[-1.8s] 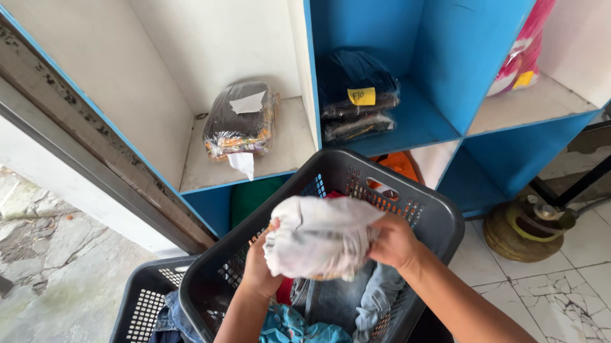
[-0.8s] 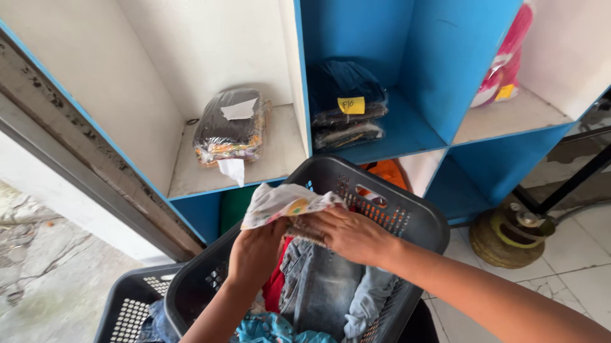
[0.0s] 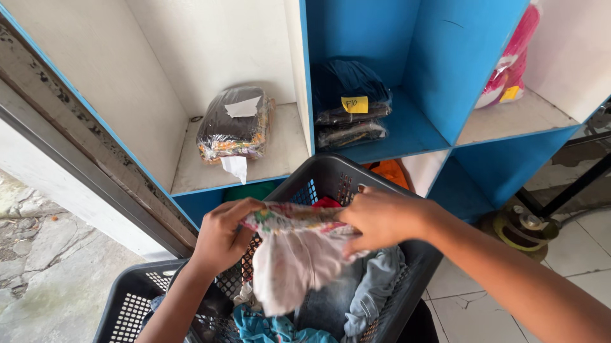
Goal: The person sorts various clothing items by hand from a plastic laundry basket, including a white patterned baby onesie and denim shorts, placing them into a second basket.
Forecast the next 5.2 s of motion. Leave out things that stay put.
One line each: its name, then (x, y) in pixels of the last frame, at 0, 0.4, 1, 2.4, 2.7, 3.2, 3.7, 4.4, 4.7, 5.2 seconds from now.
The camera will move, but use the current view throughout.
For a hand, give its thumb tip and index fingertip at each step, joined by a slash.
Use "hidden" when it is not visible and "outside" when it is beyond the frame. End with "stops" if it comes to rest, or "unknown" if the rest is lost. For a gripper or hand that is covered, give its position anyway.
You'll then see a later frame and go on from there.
white patterned baby garment: (298, 250) (321, 250) (321, 219) (323, 231) (327, 219) (360, 234) (307, 248) (329, 243) (334, 236) (323, 247)
left hand: (249, 224)/(260, 210) (263, 209)/(254, 206) (313, 245)/(302, 236) (300, 235)/(292, 213) (279, 235)/(278, 210) (321, 218)/(316, 218) (297, 197)/(304, 202) (322, 254)/(303, 219) (305, 256)/(282, 235) (302, 213)/(297, 216)
right hand: (345, 259)/(347, 234) (314, 245)/(300, 183) (313, 237)/(318, 163) (345, 152)/(335, 164) (398, 120)/(386, 137) (357, 156)/(359, 173) (318, 223)/(328, 222) (344, 182)/(359, 190) (360, 178)/(374, 172) (352, 183)/(367, 171)

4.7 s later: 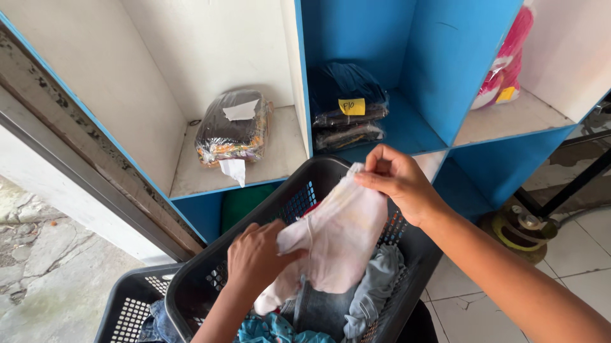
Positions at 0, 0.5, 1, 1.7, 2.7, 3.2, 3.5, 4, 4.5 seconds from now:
white patterned baby garment: (332, 236) (321, 247) (332, 254) (348, 248) (342, 247) (310, 259) (305, 265) (322, 236) (301, 254)
left hand: (303, 256)/(281, 236) (300, 213)/(295, 217) (319, 235)/(308, 213) (323, 216)/(322, 224) (330, 247)/(308, 225) (303, 225)/(296, 238) (304, 247)/(298, 235) (300, 246)/(294, 238) (257, 235)/(277, 223)
right hand: (358, 178)/(371, 172) (349, 183)/(364, 171) (338, 216)/(346, 225) (374, 177)/(366, 186) (334, 191)/(334, 176) (315, 237)/(326, 200) (309, 234)/(302, 205) (336, 196)/(324, 197) (336, 235)/(337, 229)

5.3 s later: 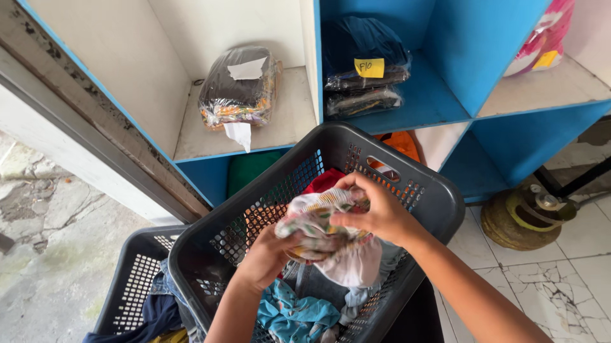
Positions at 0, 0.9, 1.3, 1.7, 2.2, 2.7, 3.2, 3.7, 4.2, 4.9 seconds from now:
white patterned baby garment: (329, 233) (301, 250) (351, 264) (315, 247) (307, 250) (329, 201) (290, 242) (307, 247) (346, 204) (303, 248)
left hand: (299, 231)/(310, 225) (288, 242)/(285, 222) (328, 247)/(309, 230) (279, 219)/(296, 218) (297, 222)/(306, 205) (273, 237)/(265, 227) (298, 218)/(302, 186) (285, 216)/(271, 182) (293, 225)/(300, 219) (296, 226)/(303, 216)
right hand: (336, 223)/(336, 198) (341, 225)/(344, 226) (336, 198)/(337, 207) (324, 222)/(337, 199) (313, 241)/(314, 219) (423, 140)/(425, 147) (298, 221)/(307, 186) (310, 213)/(300, 200) (379, 161)/(364, 158) (305, 242)/(319, 219)

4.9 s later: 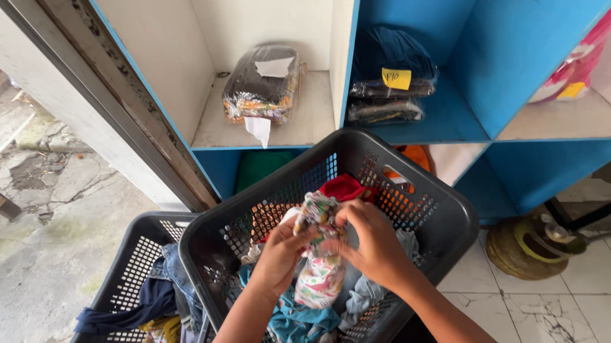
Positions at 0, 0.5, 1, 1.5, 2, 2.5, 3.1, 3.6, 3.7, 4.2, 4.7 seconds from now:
white patterned baby garment: (319, 250) (344, 224) (311, 260) (340, 251) (337, 240) (304, 251) (332, 264) (296, 257) (293, 262) (329, 258) (309, 236)
left hand: (314, 227)/(322, 218) (268, 208)/(282, 203) (309, 210)/(321, 208) (299, 218)/(282, 212) (280, 217)/(286, 228) (277, 214)/(287, 216) (317, 250)/(305, 230) (293, 225)/(296, 224) (289, 226)/(296, 221) (291, 225)/(309, 209) (318, 246)/(308, 218)
right hand: (323, 244)/(340, 223) (398, 200)/(402, 202) (323, 262)/(329, 243) (361, 217)/(348, 209) (373, 198)/(376, 202) (326, 241)/(333, 236) (343, 215)/(344, 220) (304, 259)/(315, 210) (309, 243)/(313, 210) (375, 260)/(379, 269) (337, 225)/(335, 200)

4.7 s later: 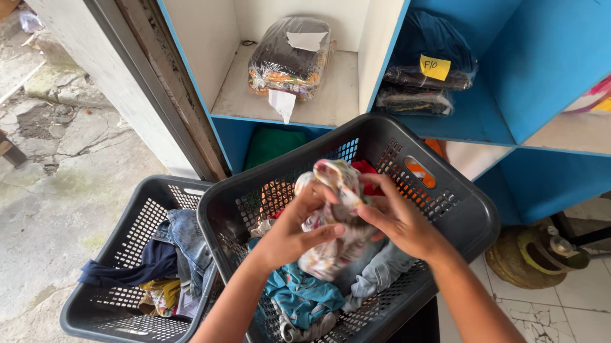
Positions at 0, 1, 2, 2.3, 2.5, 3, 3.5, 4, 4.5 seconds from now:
white patterned baby garment: (332, 219) (326, 225) (346, 224) (326, 228) (321, 224) (341, 249) (323, 224) (353, 228) (334, 219)
left hand: (341, 231)/(336, 200) (287, 216)/(283, 208) (308, 185)/(326, 190) (312, 179)/(333, 186) (307, 182)/(327, 185) (309, 230)/(307, 237) (294, 203)/(317, 190) (324, 219)/(333, 226) (316, 224)/(332, 198)
right hand: (362, 211)/(361, 186) (395, 202)/(383, 189) (372, 204)/(376, 193) (347, 241)/(351, 187) (329, 232)/(329, 200) (360, 220)/(351, 197) (353, 243)/(340, 235) (394, 209)/(368, 208) (389, 217)/(391, 198)

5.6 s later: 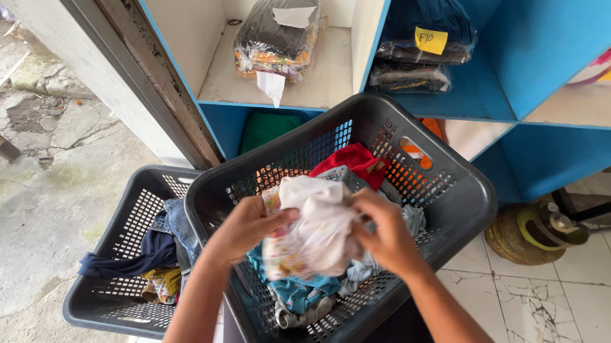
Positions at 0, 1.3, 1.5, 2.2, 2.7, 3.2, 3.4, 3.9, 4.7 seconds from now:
white patterned baby garment: (310, 227) (379, 216) (358, 211) (342, 219) (355, 223) (370, 211) (352, 200) (342, 262) (350, 220)
left hand: (293, 214)/(292, 215) (358, 228)/(354, 223) (341, 205)/(347, 202) (323, 203)/(333, 197) (339, 258)/(340, 223) (318, 226)/(308, 207) (326, 221)/(315, 201) (330, 228)/(319, 209) (299, 222)/(289, 207)
right hand: (346, 223)/(346, 214) (370, 204)/(374, 207) (374, 207)/(386, 199) (353, 219)/(359, 217) (394, 202)/(388, 207) (444, 177)/(436, 181) (404, 199)/(421, 175) (358, 235)/(367, 212) (393, 192)/(397, 185)

